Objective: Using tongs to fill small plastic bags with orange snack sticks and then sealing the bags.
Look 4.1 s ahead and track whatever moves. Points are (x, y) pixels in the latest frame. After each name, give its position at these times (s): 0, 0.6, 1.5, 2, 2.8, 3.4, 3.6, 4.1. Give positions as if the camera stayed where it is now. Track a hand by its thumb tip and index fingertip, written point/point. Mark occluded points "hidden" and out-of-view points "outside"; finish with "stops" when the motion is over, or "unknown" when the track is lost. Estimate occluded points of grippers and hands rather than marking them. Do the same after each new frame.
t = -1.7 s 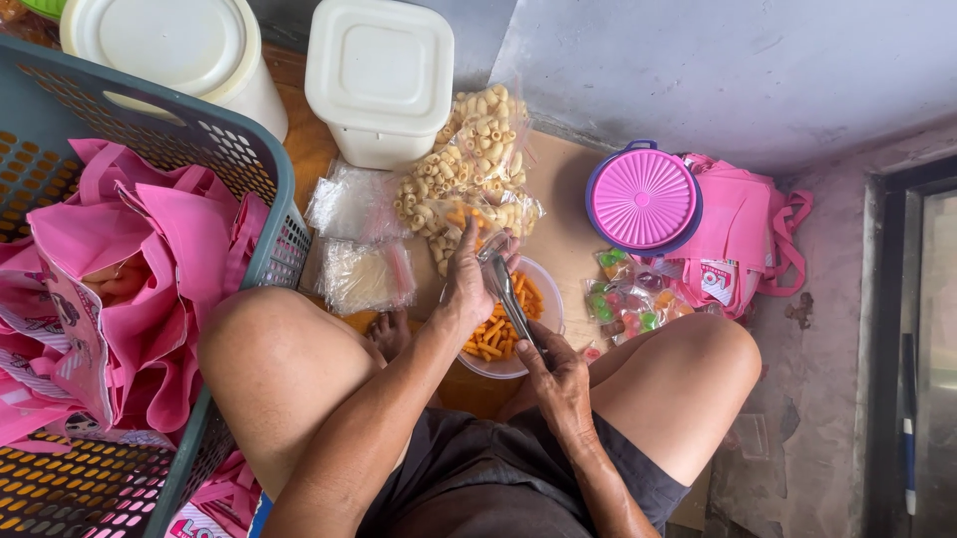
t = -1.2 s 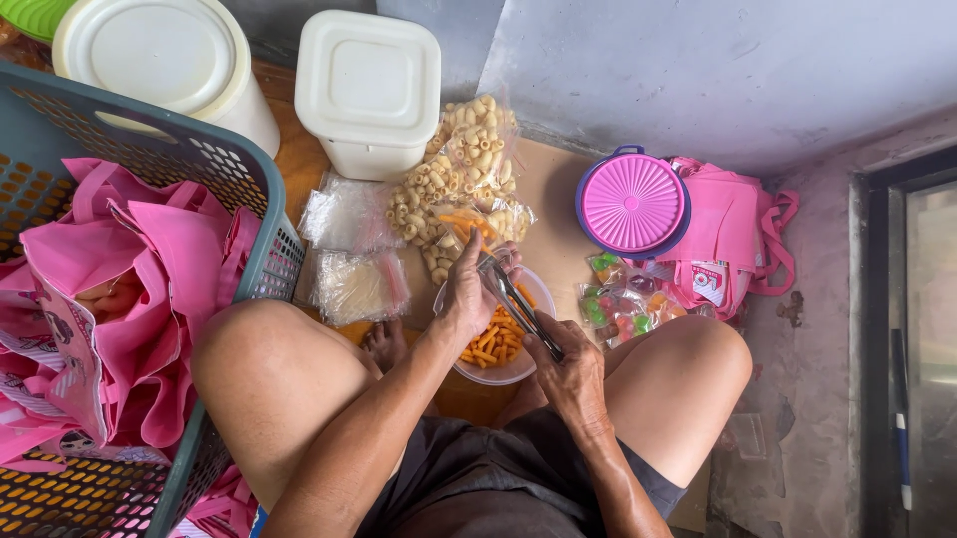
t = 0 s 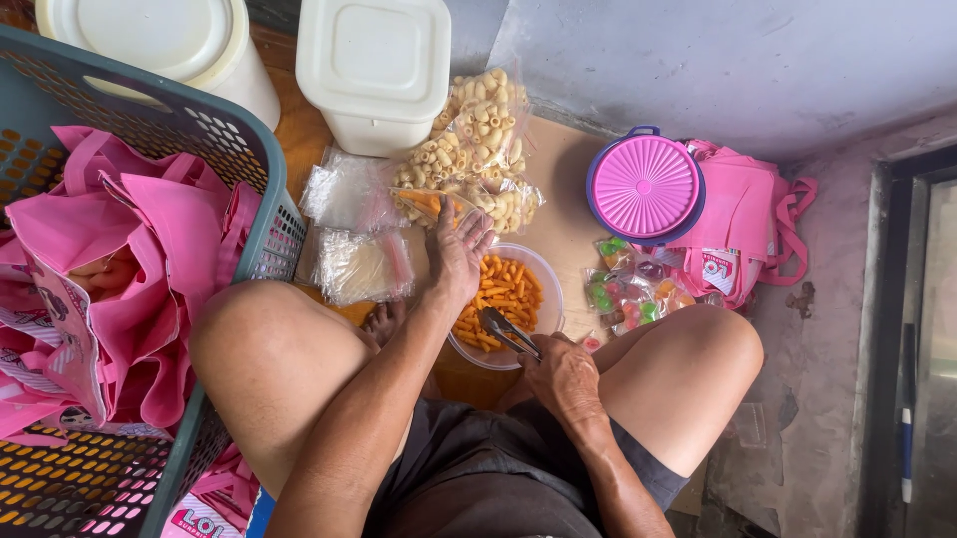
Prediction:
metal tongs: (513, 335) (528, 289) (523, 319) (551, 301) (535, 296) (540, 291) (535, 317) (513, 321)
small zip bag with orange sticks: (443, 211) (470, 225) (448, 216) (449, 220) (458, 224) (456, 220) (438, 216) (440, 217)
left hand: (441, 195)/(457, 205) (472, 218)/(486, 234) (461, 206)/(469, 217) (457, 208)/(469, 219) (468, 214)/(476, 225) (467, 212)/(489, 220) (449, 203)/(462, 211) (453, 203)/(465, 213)
right hand: (520, 358)/(530, 342) (541, 322)/(553, 282) (549, 338)/(548, 325) (574, 345)/(581, 304) (551, 336)/(558, 296) (557, 332)/(566, 289) (563, 353)/(561, 320) (535, 351)/(534, 330)

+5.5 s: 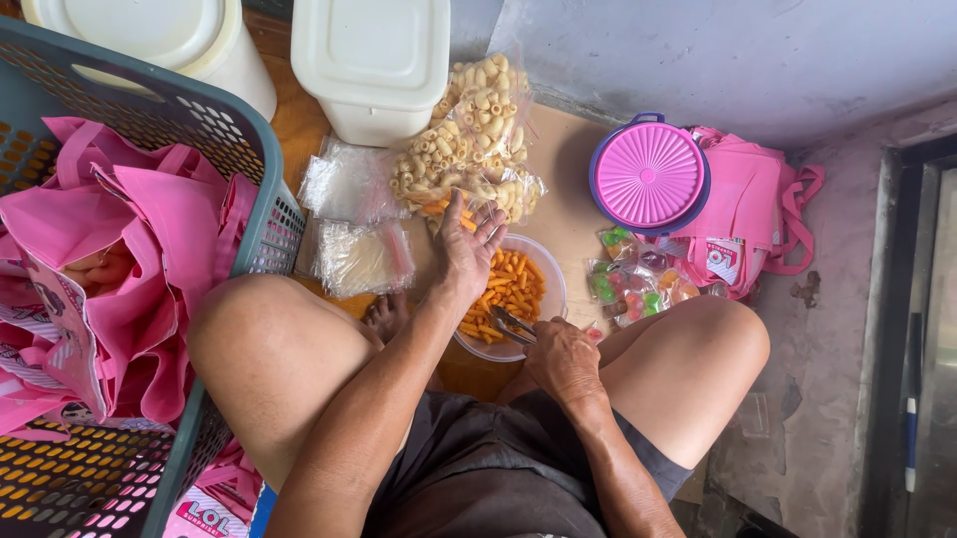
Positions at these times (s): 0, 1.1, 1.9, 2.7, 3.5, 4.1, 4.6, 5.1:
metal tongs: (514, 326) (540, 277) (544, 321) (549, 281) (515, 319) (538, 338) stops
small zip bag with orange sticks: (453, 212) (463, 214) (460, 212) (477, 218) (485, 200) (538, 159) (645, 188) (624, 174)
left hand: (452, 189)/(465, 197) (467, 198)/(479, 208) (461, 195)/(473, 202) (471, 200)/(485, 212) (485, 194)/(499, 200) (562, 172)/(596, 171) (618, 178)/(615, 122) (645, 126)/(642, 129)
right hand: (529, 346)/(534, 338) (554, 321)/(569, 276) (563, 350)/(569, 337) (567, 323)/(576, 282) (519, 355)/(530, 318) (599, 211)/(598, 213) (716, 163)/(721, 151) (678, 157)/(694, 118)

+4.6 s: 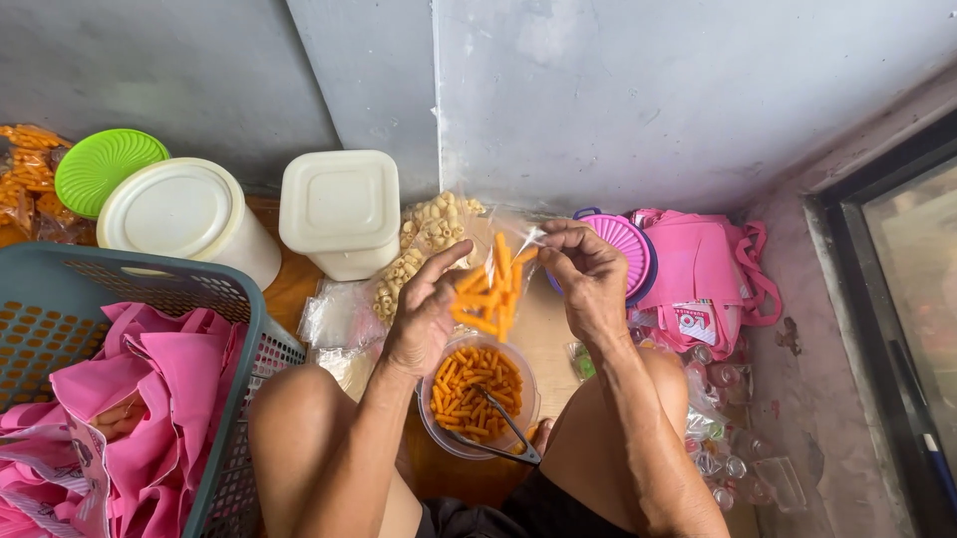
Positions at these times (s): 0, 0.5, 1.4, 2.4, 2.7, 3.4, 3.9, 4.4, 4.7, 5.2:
left hand: (449, 285)/(465, 241) (482, 240)/(488, 241) (491, 254)/(475, 214) (516, 286)/(498, 252) (513, 297)/(499, 255) (485, 257)/(469, 223) (483, 254)/(466, 226) (491, 269)/(467, 221) (481, 264)/(467, 219) (478, 267)/(455, 224)
right hand: (543, 254)/(544, 246) (527, 253)/(533, 223) (523, 255)/(541, 238) (527, 245)/(544, 238) (528, 244)/(549, 237) (514, 259)/(533, 244) (507, 269)/(526, 247) (517, 262)/(532, 248) stops

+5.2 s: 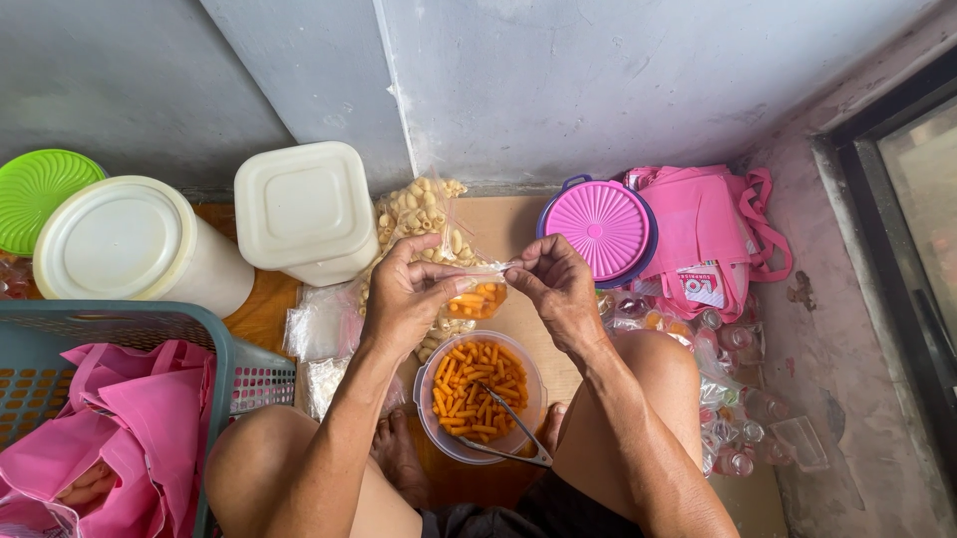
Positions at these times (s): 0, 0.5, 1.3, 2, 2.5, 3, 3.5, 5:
small zip bag with orange sticks: (476, 293) (476, 294) (469, 301) (467, 305) (470, 300) (474, 302) (474, 299) (456, 305)
left hand: (467, 284)/(436, 237) (468, 288)/(445, 249) (465, 290)/(448, 252) (469, 290)/(451, 250) (480, 299)/(462, 249) (479, 294)/(467, 247) (469, 288)/(461, 245) (447, 264)/(435, 253)
right hand: (509, 274)/(525, 256) (510, 270)/(526, 254) (501, 275)/(518, 255) (490, 284)/(507, 266) (489, 291)/(509, 270) (493, 287)/(510, 271) (493, 282)/(512, 266) (502, 284)/(515, 274)

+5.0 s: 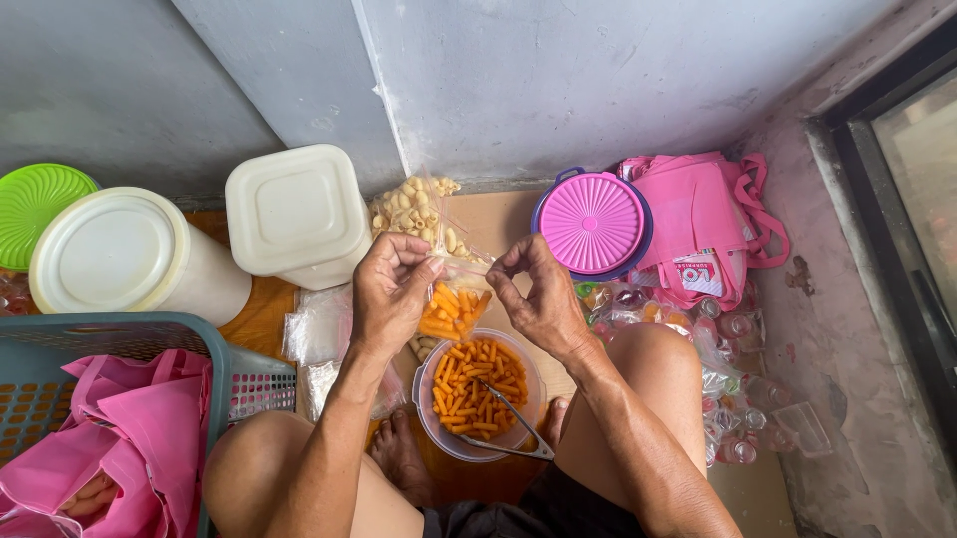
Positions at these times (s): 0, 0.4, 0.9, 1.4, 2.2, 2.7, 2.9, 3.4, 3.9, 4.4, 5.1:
small zip bag with orange sticks: (455, 302) (462, 298) (479, 284) (509, 228) stops
empty clear zip bag: hidden hidden hidden hidden hidden (347, 390) (343, 389) (441, 293) (482, 297) (500, 254) (424, 290)
left hand: (438, 260)/(426, 249) (433, 258)/(425, 247) (423, 251)/(412, 224) (398, 263)/(376, 246) (389, 373)/(370, 383) (374, 385)/(365, 394) (346, 380)/(349, 396) (455, 291)/(434, 310) (464, 299)/(465, 297) (468, 293)/(509, 301) (411, 283)/(431, 261)
right hand: (493, 277)/(506, 266) (500, 266)/(528, 257) (500, 266)/(500, 261) (510, 287)/(526, 266) (518, 367)/(524, 324) (515, 371)/(522, 332) (510, 386)/(513, 356) (472, 307)/(484, 288) (506, 299)/(509, 295) (545, 267)/(543, 260) (538, 436)/(531, 418)

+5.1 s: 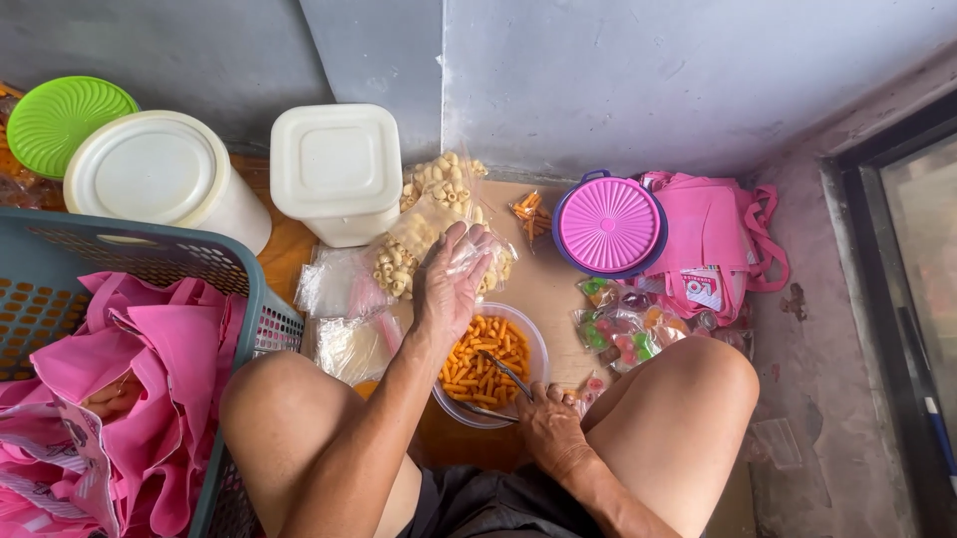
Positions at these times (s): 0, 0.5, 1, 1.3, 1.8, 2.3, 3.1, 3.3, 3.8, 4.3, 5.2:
metal tongs: (505, 390) (534, 372) (524, 325) (498, 293) (504, 300) (517, 292) (493, 328) (494, 316) (513, 332) (506, 333) (519, 342)
empty clear zip bag: (453, 250) (453, 252) (471, 259) (471, 256) (467, 258) (498, 278) (461, 278) (470, 271) (466, 271) (455, 265) (432, 272)
left hand: (445, 239)/(462, 224) (439, 243)/(455, 228) (469, 257)/(484, 246) (505, 277)/(500, 272) (455, 260)/(487, 253) (450, 294)/(484, 260) (476, 271)/(474, 267) (477, 268)/(482, 249) (442, 263)/(469, 224) (440, 259)/(475, 243) (438, 250)/(446, 259)
right hand: (532, 411)/(527, 394) (562, 409)/(568, 374) (534, 370)/(546, 326) (506, 337)/(521, 299) (504, 345)/(521, 312) (519, 338)/(534, 316) (488, 357)/(499, 322) (511, 341)/(495, 339) (530, 333)/(492, 332) (496, 363)/(510, 330) (528, 389)/(542, 341)

